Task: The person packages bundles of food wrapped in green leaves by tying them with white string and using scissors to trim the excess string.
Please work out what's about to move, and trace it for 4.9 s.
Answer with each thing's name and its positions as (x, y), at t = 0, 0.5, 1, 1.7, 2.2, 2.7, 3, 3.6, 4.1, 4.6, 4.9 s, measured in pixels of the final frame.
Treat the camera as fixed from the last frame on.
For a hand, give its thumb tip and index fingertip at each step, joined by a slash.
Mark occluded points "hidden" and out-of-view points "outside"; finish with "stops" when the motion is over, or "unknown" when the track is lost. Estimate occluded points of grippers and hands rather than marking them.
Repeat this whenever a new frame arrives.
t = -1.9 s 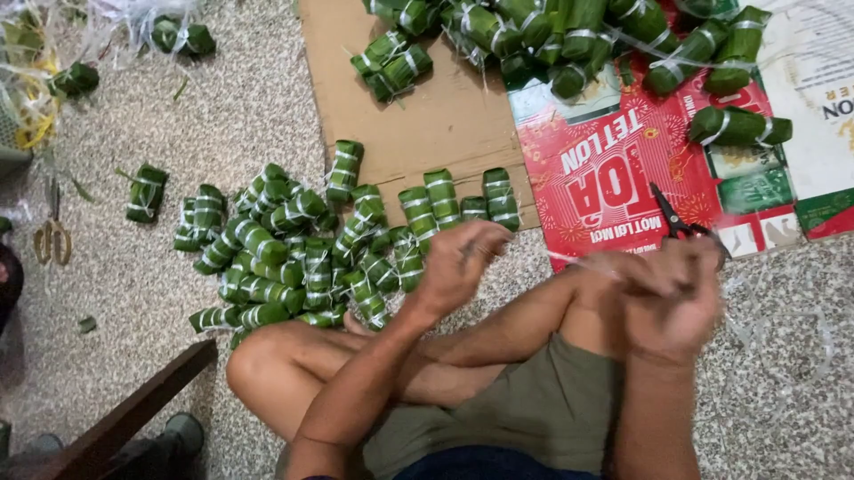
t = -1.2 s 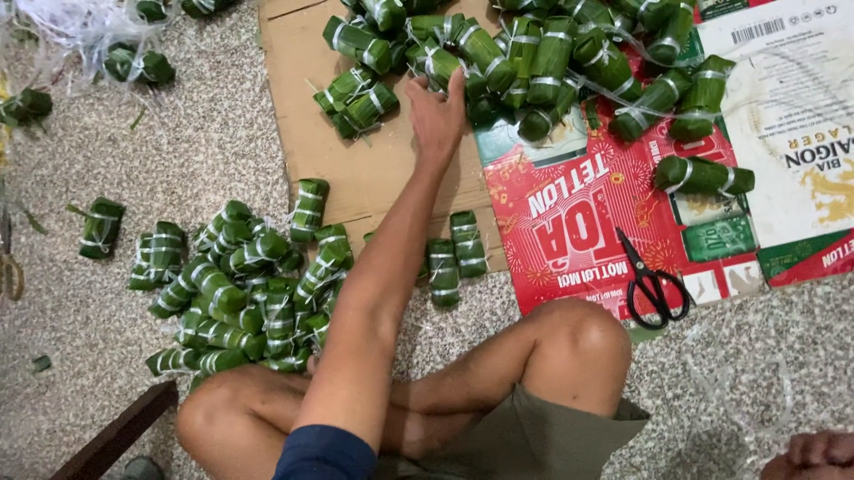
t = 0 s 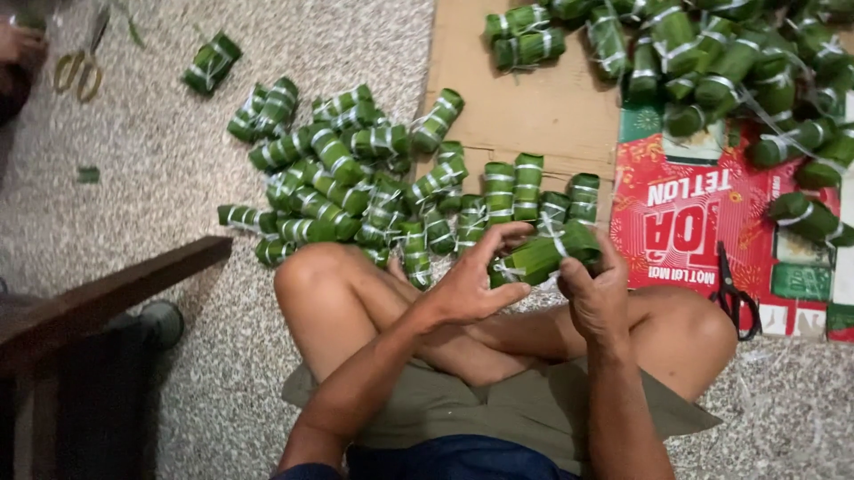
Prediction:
green leaf-wrapped bundle: (544, 255) (541, 270) (538, 265) (526, 249) (519, 265) (527, 221) (585, 218) (768, 231) (721, 213) (727, 210) (735, 204)
white plastic string: (566, 260) (561, 261) (557, 267) (550, 295) (541, 261) (532, 239) (557, 231) (713, 229) (669, 227) (664, 222) (677, 226)
left hand: (532, 293)/(534, 224) (537, 302)/(531, 234) (535, 296)/(533, 250) (531, 280)/(516, 240) (515, 303)/(505, 258) (512, 254)/(513, 230) (546, 255)/(563, 237) (705, 190)/(701, 199) (667, 187)/(661, 191) (663, 196)/(662, 200) (682, 228)/(684, 228)
right hand: (561, 260)/(569, 235) (583, 249)/(559, 238) (539, 277)/(533, 271) (564, 322)/(574, 316) (513, 265)/(517, 252) (537, 246)/(531, 255) (564, 243)/(564, 253) (718, 237)/(720, 252) (654, 240)/(656, 252) (663, 236)/(671, 253) (671, 239)/(673, 252)

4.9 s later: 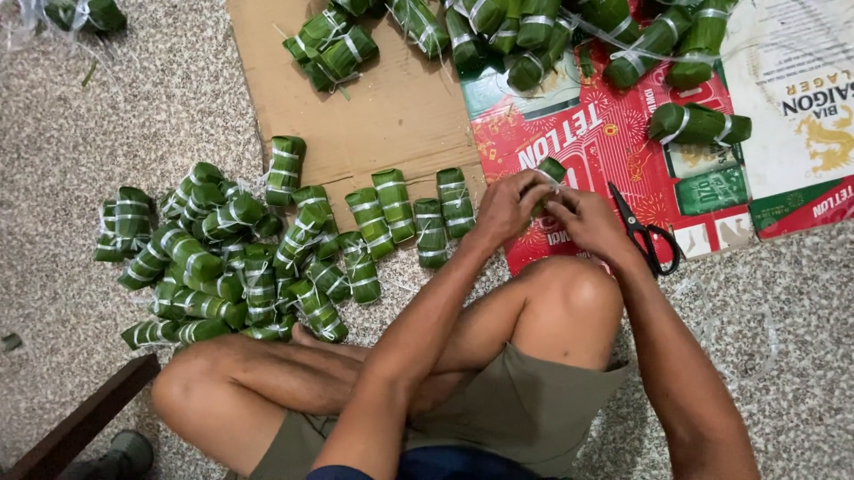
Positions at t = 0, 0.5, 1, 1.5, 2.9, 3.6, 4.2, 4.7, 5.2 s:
green leaf-wrapped bundle: (540, 185) (539, 196) (539, 199) (537, 200) (564, 209) (564, 206) (552, 208) stops
white plastic string: (546, 192) (538, 189) (545, 195) (546, 186) (569, 212) (580, 208) (559, 205) (559, 213) (568, 221)
left hand: (552, 191)/(555, 190) (545, 202)/(549, 206) (544, 200)/(542, 195) (544, 204)/(539, 206) (565, 213)/(564, 209) (574, 222)/(572, 217) (555, 212)/(558, 204) (559, 212)/(559, 203) (563, 215)/(561, 215)
right hand: (543, 209)/(553, 219) (549, 186)/(550, 183) (556, 200)/(553, 207) (562, 189)/(554, 179) (579, 220)/(585, 227) (587, 213)/(585, 226) (570, 215)/(573, 199) (561, 222)/(563, 222) (570, 202)/(564, 192)

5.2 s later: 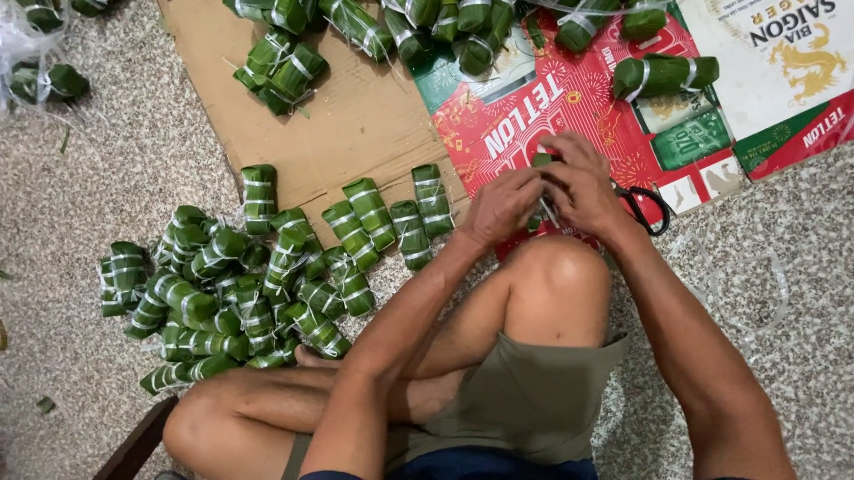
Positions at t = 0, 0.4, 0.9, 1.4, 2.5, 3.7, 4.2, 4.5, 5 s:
green leaf-wrapped bundle: (536, 191) (541, 205) (536, 214) (554, 196) (314, 219) stops
green leaf-wrapped bundle: hidden hidden hidden hidden hidden (52, 13) (48, 192) outside outside
green leaf-wrapped bundle: (49, 83) (49, 83) (49, 83) (49, 83) (49, 83) (49, 83) (49, 83) (42, 104) (11, 210)
left hand: (539, 195)/(537, 195) (534, 192)/(533, 200) (534, 208)/(532, 210) (552, 209)/(546, 189) (232, 79)/(203, 72) (65, 19)/(25, 19) outside (36, 106)/outside outside
right hand: (542, 181)/(534, 172) (538, 192)/(540, 184) (546, 193)/(551, 182) (553, 169)/(570, 157) (412, 133)/(425, 117) (309, 128)/(314, 90) (315, 123)/(324, 95) stops

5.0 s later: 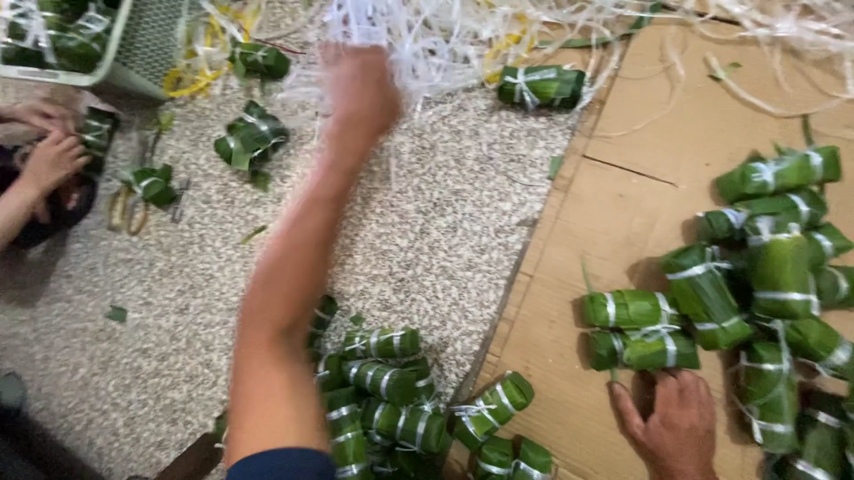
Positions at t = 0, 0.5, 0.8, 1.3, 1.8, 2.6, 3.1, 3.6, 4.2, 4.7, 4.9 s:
green leaf-wrapped bundle: (540, 88) (526, 175) (246, 193) (166, 252) stops
green leaf-wrapped bundle: (630, 309) (630, 309) (630, 309) (600, 297) (300, 294) hidden hidden hidden hidden hidden hidden
green leaf-wrapped bundle: (643, 349) (643, 349) (643, 349) (635, 342) (588, 356) stops
left hand: (368, 87)/(384, 65) (522, 181)/(498, 167) (355, 257)/(347, 200) (617, 366)/(608, 289) (283, 302)/(241, 298) outside outside outside outside unknown
right hand: (616, 387)/(655, 379) (619, 391)/(654, 383) (617, 389)/(657, 390) outside outside outside outside outside outside outside outside

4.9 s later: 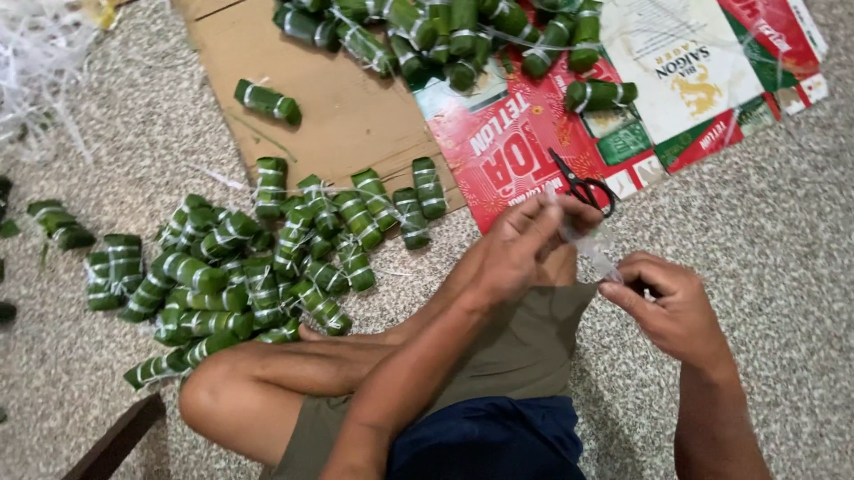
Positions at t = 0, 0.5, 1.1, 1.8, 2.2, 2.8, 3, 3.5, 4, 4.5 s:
green leaf-wrapped bundle: (268, 103) (268, 103) (268, 103) (275, 94) (410, 208) (373, 271) (378, 275) (388, 298) (399, 269) (423, 274)
white plastic string: (590, 251) (507, 230) (505, 224) (445, 171) (447, 208) (405, 269) (411, 309) (416, 327) (442, 309) (434, 303)
left hand: (559, 211)/(583, 209) (480, 195)/(508, 197) (464, 189)/(486, 192) (287, 98)/(280, 106) (394, 225)/(394, 203) (371, 296)/(366, 262) (378, 301)/(369, 271) (376, 313)/(374, 287) (386, 300)/(374, 275) (395, 248)/(402, 255)
right hand: (604, 288)/(611, 292) (498, 275)/(536, 196) (555, 257)/(566, 216) (446, 190)/(444, 189) (429, 208)/(425, 208) (417, 290)/(416, 285) (424, 328)/(430, 321) (399, 285)/(408, 293) (410, 285)/(412, 267) (423, 301)/(441, 297)

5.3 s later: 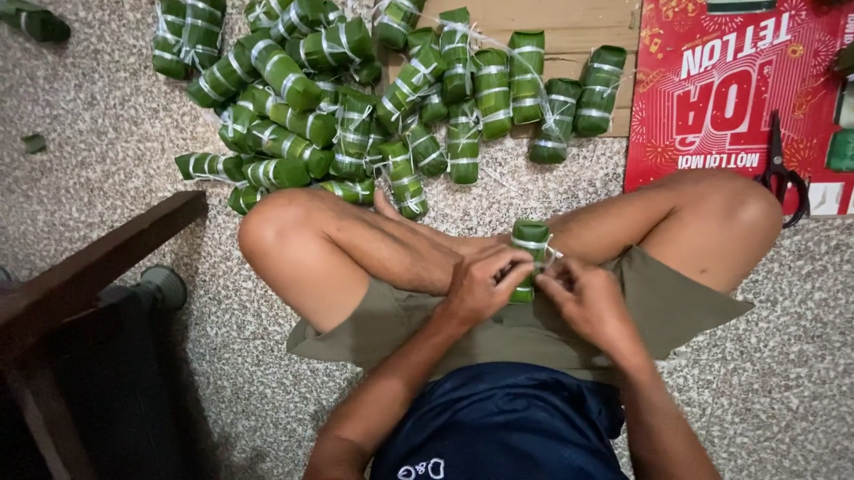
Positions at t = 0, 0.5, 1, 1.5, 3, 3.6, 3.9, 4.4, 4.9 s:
green leaf-wrapped bundle: (526, 260) (531, 246) (525, 260) (521, 245) (502, 274) (507, 273) (505, 268) stops
white plastic string: (540, 267) (547, 289) (554, 312) (556, 335) (562, 288) (588, 297) (651, 318) (636, 304) (638, 305)
left hand: (531, 264)/(533, 257) (530, 252)/(527, 268) (529, 260)/(534, 252) (530, 268)/(521, 276) (511, 273)/(506, 265) (509, 275)/(513, 273) (503, 273)/(512, 267) (507, 266)/(506, 249) (500, 261)/(504, 261)
right hand: (545, 279)/(552, 277) (515, 265)/(514, 239) (543, 263)/(552, 267) (532, 249)/(523, 244) (519, 287)/(527, 284) (690, 228)/(701, 220) (513, 272)/(513, 264) (514, 262)/(513, 263) (508, 264)/(511, 262)

